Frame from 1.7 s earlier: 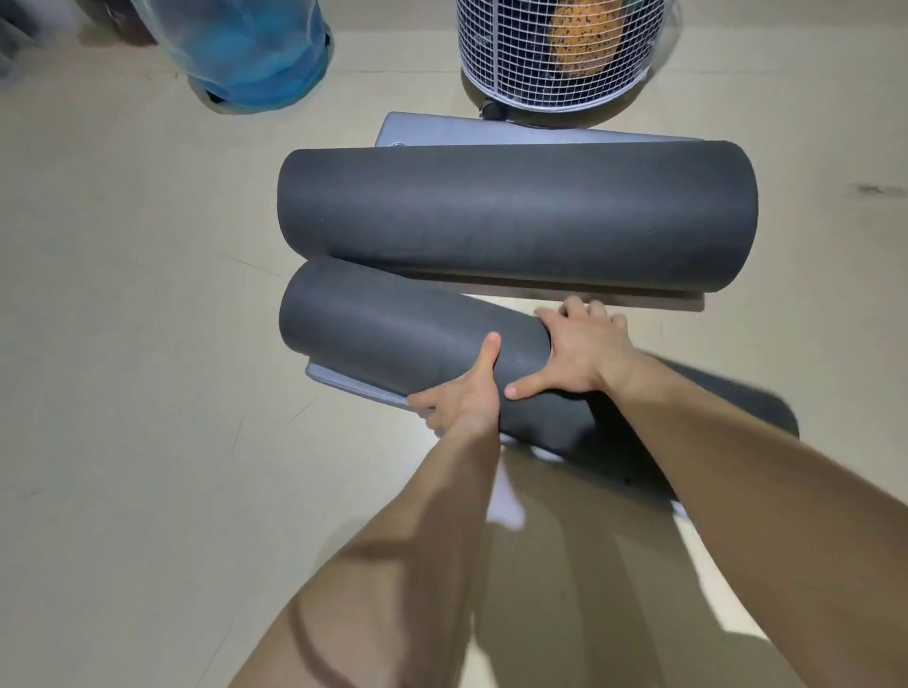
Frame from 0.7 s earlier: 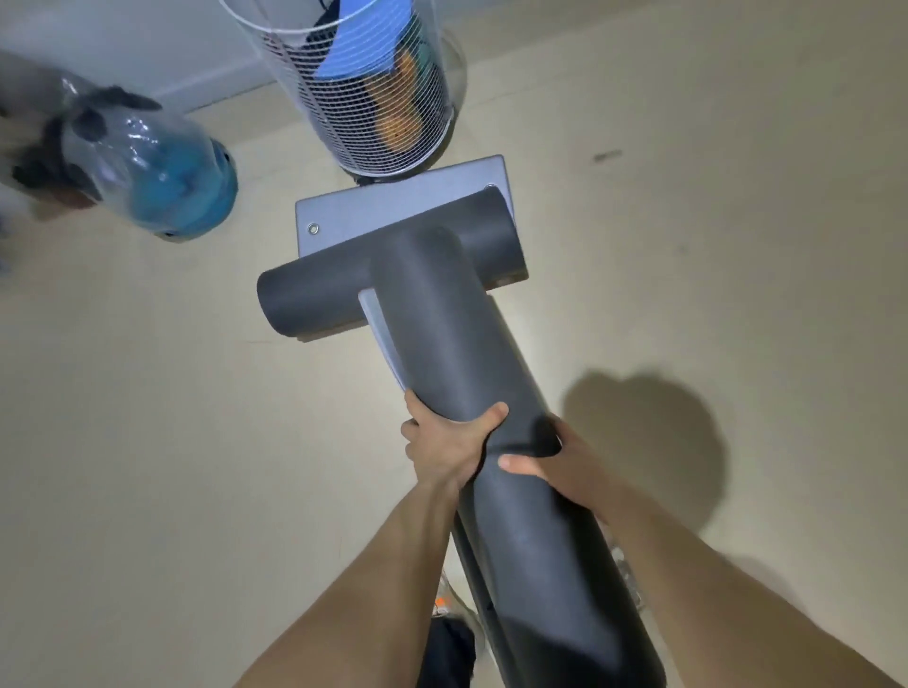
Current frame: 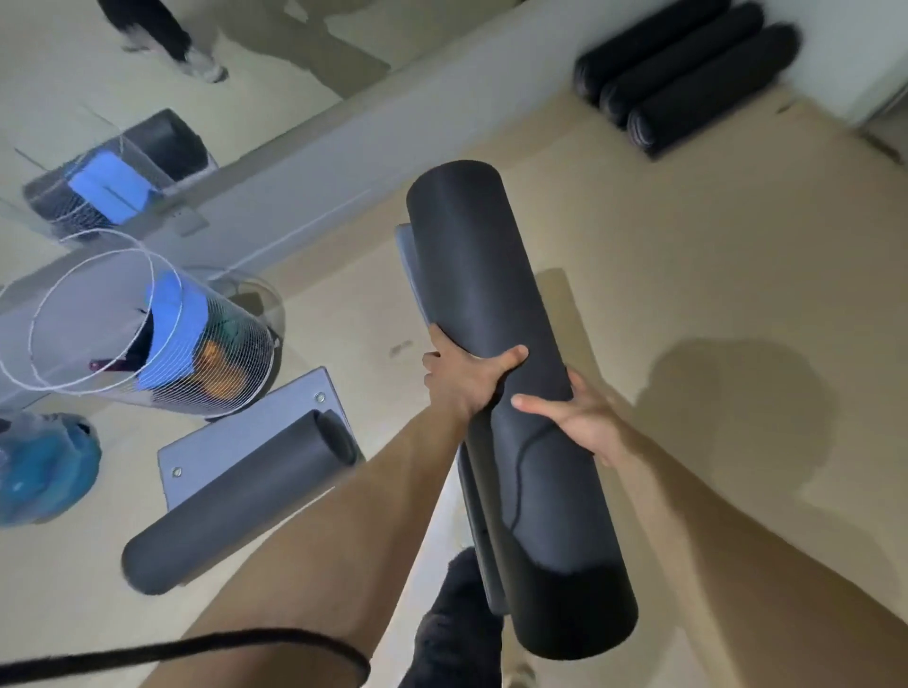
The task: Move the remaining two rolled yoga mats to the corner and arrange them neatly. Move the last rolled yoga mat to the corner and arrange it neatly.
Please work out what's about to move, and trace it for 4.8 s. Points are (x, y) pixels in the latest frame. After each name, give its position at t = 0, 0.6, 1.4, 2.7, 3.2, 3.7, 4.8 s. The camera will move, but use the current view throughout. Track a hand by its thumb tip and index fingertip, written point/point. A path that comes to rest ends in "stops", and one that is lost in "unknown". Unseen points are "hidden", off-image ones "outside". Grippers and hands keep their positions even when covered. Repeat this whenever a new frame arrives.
rolled dark gray yoga mat: (514, 404) (663, 230) (763, 163) (698, 186) (696, 184) (699, 176) (696, 172)
left hand: (528, 344)/(444, 327) (785, 58)/(687, 68) outside/(791, 23) (738, 110)/(728, 153) (738, 110)/(714, 138) (744, 107)/(718, 122) outside/(849, 26)
right hand: (512, 399)/(533, 366) (766, 93)/(762, 107) (898, 3)/(870, 21) (764, 108)/(725, 102) (776, 112)/(749, 85) (780, 95)/(757, 67) outside

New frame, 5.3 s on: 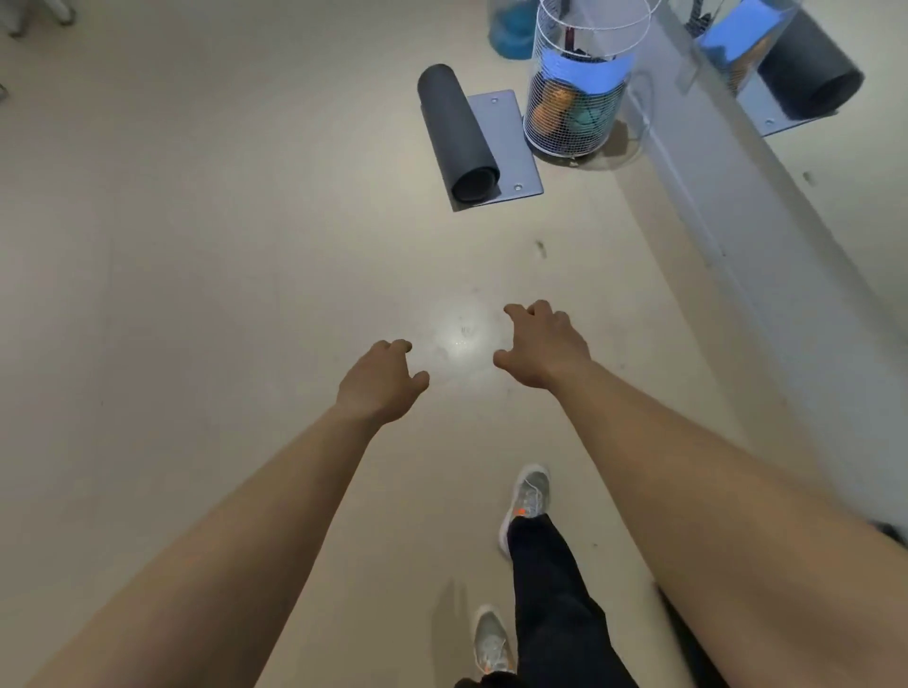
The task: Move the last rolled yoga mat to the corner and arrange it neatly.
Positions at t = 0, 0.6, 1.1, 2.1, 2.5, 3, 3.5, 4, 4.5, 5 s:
thick rolled gray yoga mat with eyelets: (458, 135) (458, 135) (458, 135) (456, 137) (452, 138) (428, 152) (437, 154) (463, 145) (467, 144) (471, 143)
left hand: (421, 370)/(404, 342) (354, 152)/(347, 146) (358, 46)/(361, 45) (438, 87)/(439, 69) (430, 79)/(419, 73) (422, 89)/(417, 77) (404, 140)/(433, 122) (441, 117)/(462, 101) (440, 119)/(467, 100) (452, 97)/(449, 73)
right hand: (503, 352)/(511, 311) (411, 127)/(426, 113) (399, 64)/(420, 69) (456, 158)/(467, 170) (451, 160)/(456, 179) (437, 156)/(447, 169) (420, 124)/(454, 132) (445, 113)/(477, 124) (452, 105)/(480, 124) (444, 128)/(481, 117)

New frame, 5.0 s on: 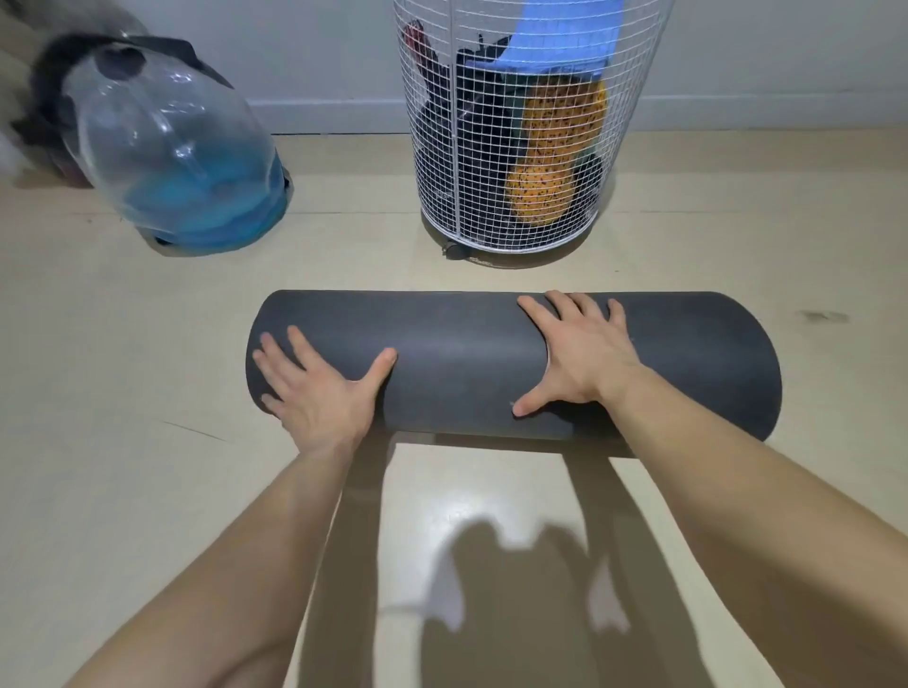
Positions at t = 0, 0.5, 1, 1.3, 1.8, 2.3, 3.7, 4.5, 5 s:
thick rolled gray yoga mat with eyelets: (511, 365) (518, 358) (499, 452) (479, 431) (486, 423) (460, 417) (464, 438) (485, 452) (498, 462)
left hand: (392, 350)/(289, 332) (337, 335)/(255, 330) (499, 466)/(443, 374) (494, 418)/(449, 353) (573, 440)/(523, 360) (480, 391)/(460, 357) (237, 388)/(197, 416) (408, 418)/(377, 381) (406, 445)/(327, 426)
right hand: (508, 413)/(521, 293) (499, 388)/(512, 296) (492, 431)/(521, 366) (641, 424)/(740, 401) (744, 439)/(751, 466) (681, 427)/(725, 457) (703, 422)/(756, 484) (571, 410)/(607, 375) (461, 412)/(494, 353)

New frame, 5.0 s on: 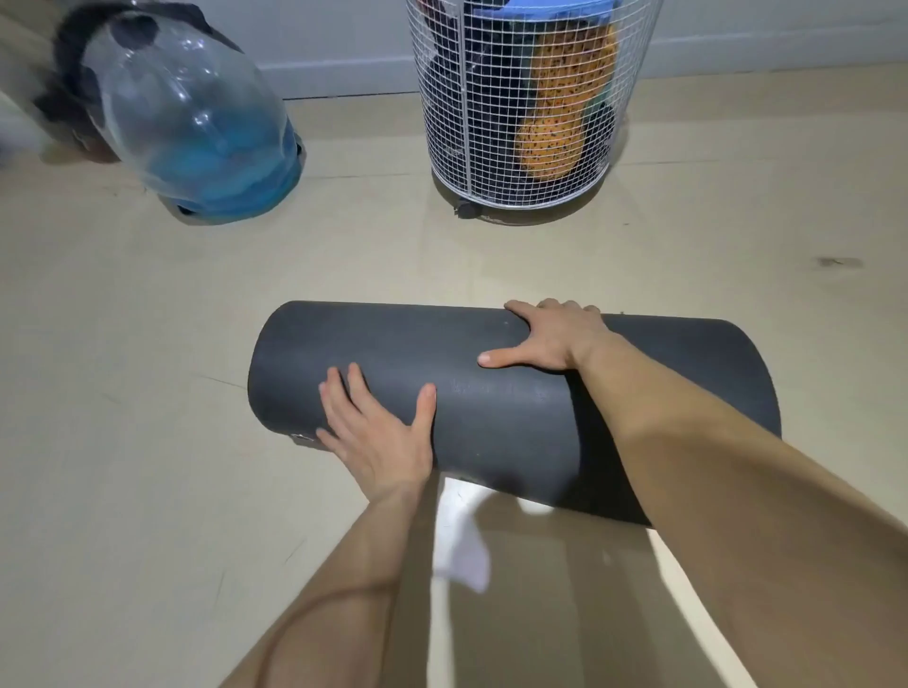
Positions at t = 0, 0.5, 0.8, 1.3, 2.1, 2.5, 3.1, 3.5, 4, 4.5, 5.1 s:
thick rolled gray yoga mat with eyelets: (511, 401) (524, 451) (516, 451) (569, 464) hidden hidden hidden outside outside outside outside
left hand: (427, 386)/(354, 371) (446, 382)/(418, 391) (442, 384)/(448, 417) (527, 365)/(521, 391) unknown
right hand: (476, 355)/(506, 304) (500, 384)/(539, 394) (525, 399)/(531, 388) (612, 403)/(598, 394) unknown

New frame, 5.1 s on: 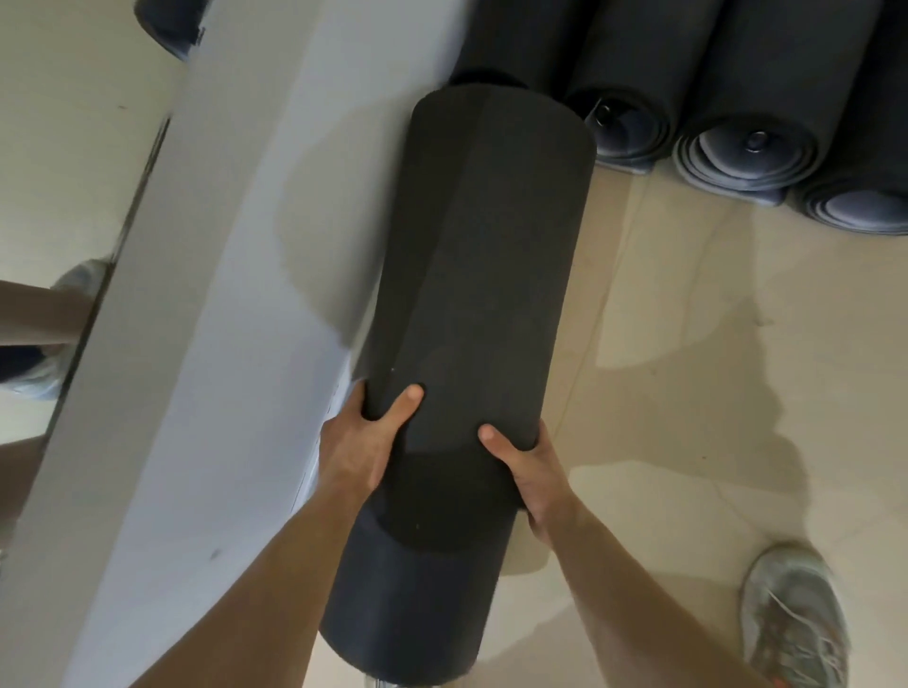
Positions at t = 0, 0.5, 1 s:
thick rolled gray yoga mat with eyelets: (454, 380) (485, 376) (433, 340)
left hand: (419, 382)/(390, 378) (418, 356)/(412, 367) (419, 424)/(341, 355)
right hand: (474, 432)/(500, 405) (465, 418)/(520, 401) (428, 395)/(493, 371)

